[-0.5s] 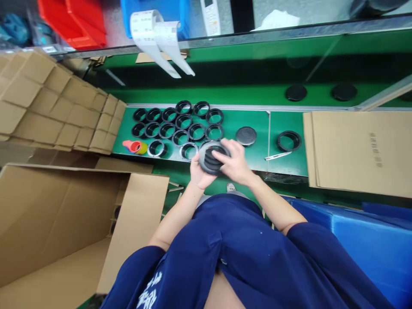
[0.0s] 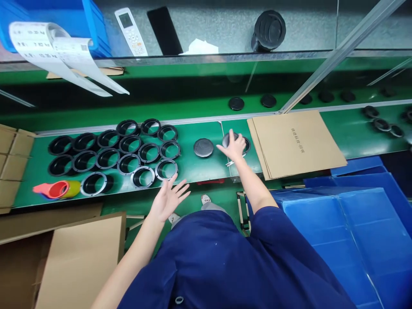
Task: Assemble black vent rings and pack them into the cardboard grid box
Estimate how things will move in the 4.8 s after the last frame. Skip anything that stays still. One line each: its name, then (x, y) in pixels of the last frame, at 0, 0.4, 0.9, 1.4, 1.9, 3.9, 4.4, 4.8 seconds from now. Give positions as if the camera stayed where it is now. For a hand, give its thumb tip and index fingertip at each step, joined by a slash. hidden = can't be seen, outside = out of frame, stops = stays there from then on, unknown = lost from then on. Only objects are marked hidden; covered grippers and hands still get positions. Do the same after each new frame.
black louvered vent cover: (232, 141) (240, 141) (243, 146) (166, 140) (16, 286) hidden (40, 261) (40, 261)
black plastic ring: (241, 146) (241, 146) (242, 150) (150, 154) (30, 281) hidden hidden hidden
assembled black round vent: (203, 148) (203, 148) (208, 149) (85, 236) outside hidden (32, 289) (32, 289)
left hand: (167, 179)/(177, 175) (167, 191)/(174, 190) (212, 157)/(215, 141) (113, 231)/(77, 227) (47, 293)/(16, 303) unknown
right hand: (215, 150)/(228, 134) (234, 136)/(245, 126) (236, 149)/(242, 134) (164, 155)/(153, 126) (48, 279)/(20, 270) outside (153, 185)/(153, 184) (208, 129)/(207, 131)

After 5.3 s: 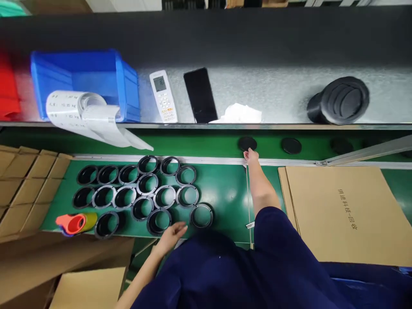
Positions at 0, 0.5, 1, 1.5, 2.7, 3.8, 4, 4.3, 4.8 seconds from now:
black louvered vent cover: (247, 144) (174, 206) (172, 237) (170, 246) (214, 203) (217, 202) stops
black louvered vent cover: (291, 145) (291, 145) (291, 145) (291, 145) (291, 145) (263, 146) (238, 162) (181, 199) (173, 221)
left hand: (188, 230)/(187, 224) (158, 203)/(180, 195) (142, 233)/(173, 220) (141, 237)/(175, 225) (172, 225)/(179, 222) (174, 207)/(176, 202) (182, 186)/(185, 179) (165, 189)/(180, 182) (149, 211)/(173, 199)
right hand: (248, 149)/(248, 150) (180, 226)/(181, 233) (178, 228)/(173, 223) (182, 234)/(172, 226) (208, 212)/(215, 191) (259, 143)/(258, 149) unknown

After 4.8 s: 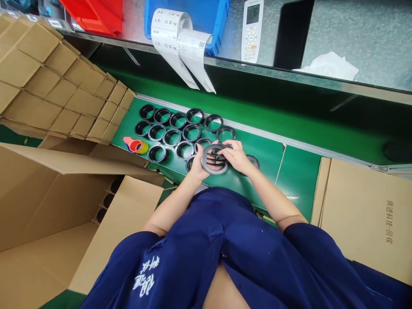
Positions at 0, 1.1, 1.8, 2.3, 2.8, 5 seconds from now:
black louvered vent cover: (252, 163) (252, 163) (246, 167) (225, 162) (92, 207) hidden
black louvered vent cover: (215, 159) (219, 152) (225, 164) (187, 174) (89, 229) hidden
black plastic ring: hidden hidden hidden (229, 163) (121, 200) hidden
black plastic ring: (221, 154) (221, 154) (210, 163) (200, 171) hidden hidden
silver utility knife: (292, 197) (292, 197) (292, 197) hidden hidden (274, 193)
left hand: (199, 143)/(217, 142) (192, 159)/(203, 161) (232, 172)/(232, 160) (193, 190)/(184, 164) (99, 230)/(83, 225) unknown
right hand: (223, 151)/(217, 154) (213, 162)/(220, 144) (231, 172)/(236, 154) (215, 174)/(221, 148) (106, 214)/(86, 205) (271, 189)/(275, 193)

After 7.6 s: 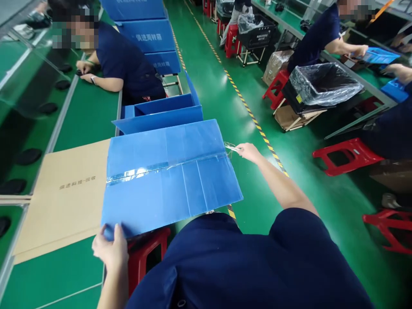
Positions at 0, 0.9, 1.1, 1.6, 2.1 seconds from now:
silver utility knife: (233, 149) (232, 153) (234, 155) (244, 153) (116, 176)
blue corrugated plastic box: hidden (174, 169) (173, 169) (167, 176) (178, 172)
right hand: (238, 151)/(236, 151) (238, 155)/(233, 156) (239, 159)/(235, 161) (245, 157)/(241, 156) (117, 172)/(119, 176)

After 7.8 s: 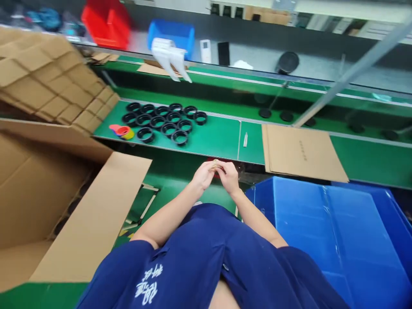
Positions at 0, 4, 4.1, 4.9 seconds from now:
blue corrugated plastic box: (328, 240) (295, 234) (301, 233) (325, 240)
left hand: (217, 162)/(216, 162) (253, 179)/(274, 190) (260, 191)/(287, 210) unknown
right hand: (217, 167)/(214, 163) (248, 307)/outside (254, 299)/outside outside

